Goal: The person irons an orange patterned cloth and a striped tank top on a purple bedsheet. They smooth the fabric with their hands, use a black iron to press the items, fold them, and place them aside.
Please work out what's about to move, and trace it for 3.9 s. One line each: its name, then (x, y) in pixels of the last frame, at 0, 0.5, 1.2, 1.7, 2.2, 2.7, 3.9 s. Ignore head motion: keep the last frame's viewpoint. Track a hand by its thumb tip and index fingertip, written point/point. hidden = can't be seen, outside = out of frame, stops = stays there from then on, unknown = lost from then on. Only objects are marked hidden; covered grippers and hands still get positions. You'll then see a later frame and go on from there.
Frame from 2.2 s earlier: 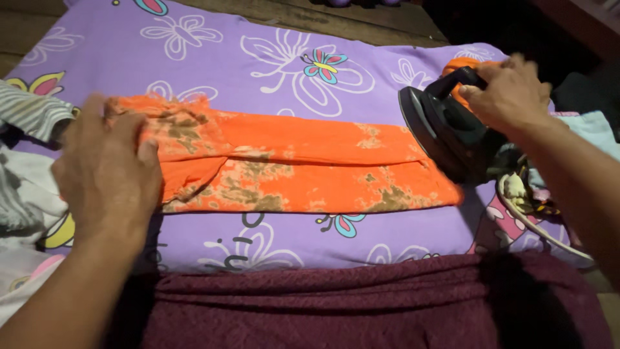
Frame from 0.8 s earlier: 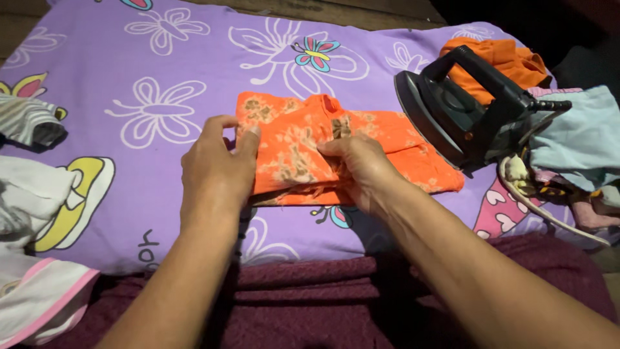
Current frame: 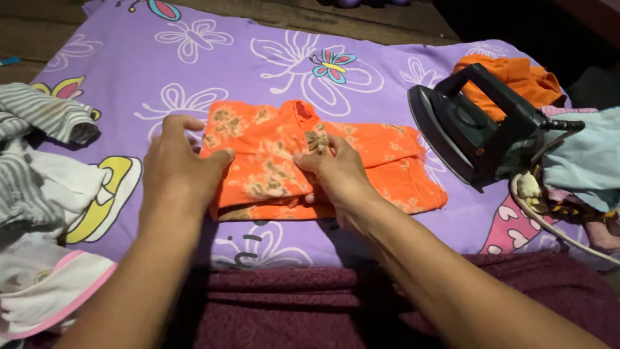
orange tie-dye patterned cloth: (318, 160) (313, 163) (302, 171) stops
black clothes iron: (477, 126) (477, 126) (477, 126) (474, 133) (404, 117) (296, 161) (366, 157)
left hand: (223, 152)/(193, 126) (290, 180)/(279, 144) (302, 187)/(293, 143) (260, 167)/(251, 145) (196, 190)/(185, 161) (201, 187)/(178, 176) (191, 197)/(191, 179)
right hand: (295, 154)/(305, 142) (316, 178)/(329, 176) (421, 82)/(436, 66) (465, 101)/(476, 111) (413, 44)/(396, 47) (282, 113)/(284, 106) (361, 106)/(363, 111)

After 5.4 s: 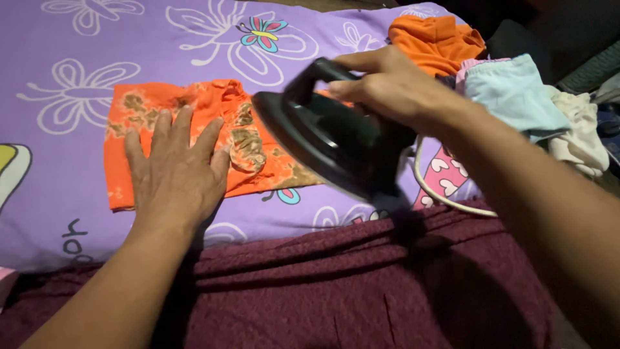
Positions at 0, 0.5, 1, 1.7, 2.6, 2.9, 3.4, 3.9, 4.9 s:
orange tie-dye patterned cloth: (242, 139) (242, 139) (250, 136) (331, 108) (306, 131) stops
black clothes iron: (334, 131) (345, 119) (414, 112) (432, 109) (432, 109) (394, 104) (435, 94) (333, 147) (310, 128)
left hand: (222, 153)/(215, 119) (224, 155)/(217, 125) (164, 135)/(154, 105) (280, 120)/(267, 82) (266, 139)/(238, 107) (308, 167)/(289, 118) (294, 172)/(262, 124) (262, 164)/(240, 128) (240, 158)/(221, 119)
right hand: (333, 92)/(326, 86) (337, 75)/(342, 64) (400, 59)/(423, 21) (318, 141)/(309, 134) (340, 132)/(336, 150) (408, 57)/(425, 41) (450, 33)/(457, 47) (332, 100)/(330, 104) (310, 80)/(307, 88)

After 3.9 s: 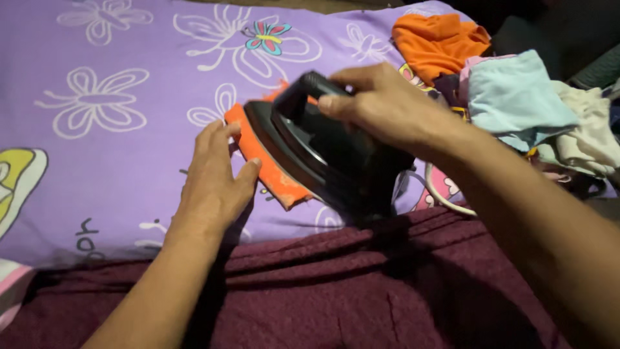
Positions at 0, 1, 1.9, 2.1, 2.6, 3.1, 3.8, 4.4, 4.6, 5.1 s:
orange tie-dye patterned cloth: (269, 167) (269, 167) (269, 167) (269, 167) (273, 129) (288, 84) (292, 142) (273, 140) stops
black clothes iron: (325, 145) (301, 127) (364, 121) (398, 115) (397, 107) (397, 107) (396, 111) (376, 79) (315, 108) (312, 136)
left hand: (255, 164)/(232, 129) (232, 158)/(212, 119) (258, 168)/(256, 150) (257, 167)/(254, 148) (273, 158)/(249, 128) (255, 109)/(185, 74) (241, 154)/(236, 137) (240, 159)/(235, 145) (241, 159)/(237, 146) (226, 163)/(220, 150)
right hand: (323, 98)/(322, 102) (301, 79)/(298, 87) (361, 70)/(370, 70) (397, 66)/(406, 66) (301, 202)/(286, 137) (341, 79)/(319, 76) (399, 73)/(416, 56) (415, 11)/(415, 22) (332, 56)/(333, 57) (324, 97)/(320, 85)

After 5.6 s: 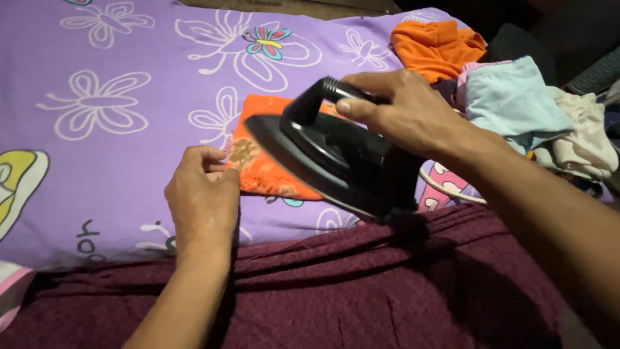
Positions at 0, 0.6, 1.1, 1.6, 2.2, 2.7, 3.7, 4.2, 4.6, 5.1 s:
black clothes iron: (334, 150) (294, 181) (349, 146) (375, 137) (377, 138) (368, 144) (309, 182) (310, 135) (357, 152) (289, 125)
left hand: (227, 168)/(219, 155) (186, 161)/(179, 143) (291, 166)/(278, 136) (298, 166)/(307, 149) (325, 178)/(323, 169) (316, 188)/(312, 177) (218, 157)/(221, 144) (255, 190)/(252, 168) (257, 187)/(252, 166) (247, 185)/(241, 162)
right hand: (342, 109)/(338, 91) (297, 144)/(282, 120) (350, 94)/(364, 86) (382, 86)/(390, 92) (382, 91)/(389, 92) (381, 101)/(378, 99) (306, 149)/(295, 123) (306, 80)/(321, 68) (366, 99)/(371, 104) (289, 77)/(287, 70)

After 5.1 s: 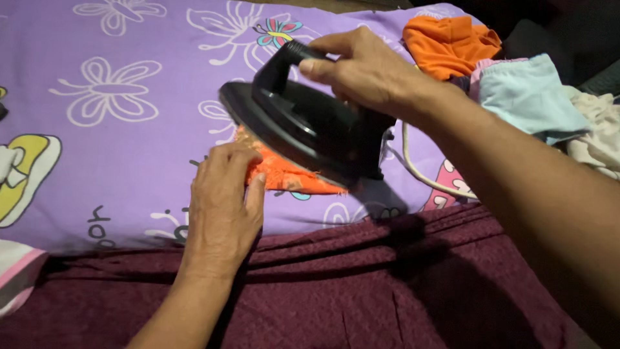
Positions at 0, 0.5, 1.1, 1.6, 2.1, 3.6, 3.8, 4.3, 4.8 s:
orange tie-dye patterned cloth: (283, 170) (283, 170) (283, 170) (314, 129) (330, 90) (245, 159) stops
black clothes iron: (305, 116) (323, 147) (394, 112) (412, 106) (424, 109) (297, 140) (290, 120) (293, 148) (366, 135)
left hand: (260, 176)/(256, 153) (277, 185)/(270, 151) (284, 191)/(276, 160) (305, 177)/(321, 139) (288, 91)/(285, 80) (204, 167)/(181, 138) (211, 167)/(190, 140) (222, 160)/(209, 135) (251, 168)/(249, 152)
right hand: (306, 69)/(303, 61) (322, 99)/(332, 92) (396, 67)/(410, 61) (415, 61)/(433, 58) (415, 62)/(434, 64) (297, 86)/(299, 88) (283, 66)/(288, 69) (290, 96)/(299, 87) (371, 77)/(376, 87)

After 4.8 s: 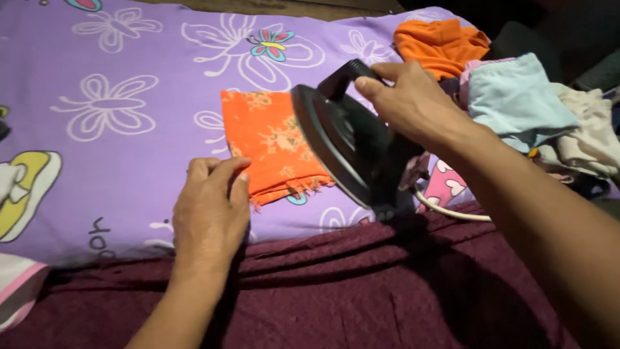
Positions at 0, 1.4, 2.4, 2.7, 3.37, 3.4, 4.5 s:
orange tie-dye patterned cloth: (276, 145) (276, 145) (276, 145) (276, 145) (284, 140) (284, 140) (608, 144)
black clothes iron: (358, 141) (304, 133) (344, 120) (384, 113) (397, 98) stops
left hand: (245, 177)/(244, 162) (261, 186)/(254, 161) (256, 187)/(248, 163) (257, 182)/(247, 162) (263, 158)/(222, 135) (263, 158)/(222, 136) (583, 164)/(535, 99)
right hand: (361, 84)/(367, 93) (297, 75)/(311, 72) (341, 68)/(355, 65) (378, 67)/(394, 66) (320, 140)/(338, 134) (321, 140)/(332, 146) outside/(606, 141)

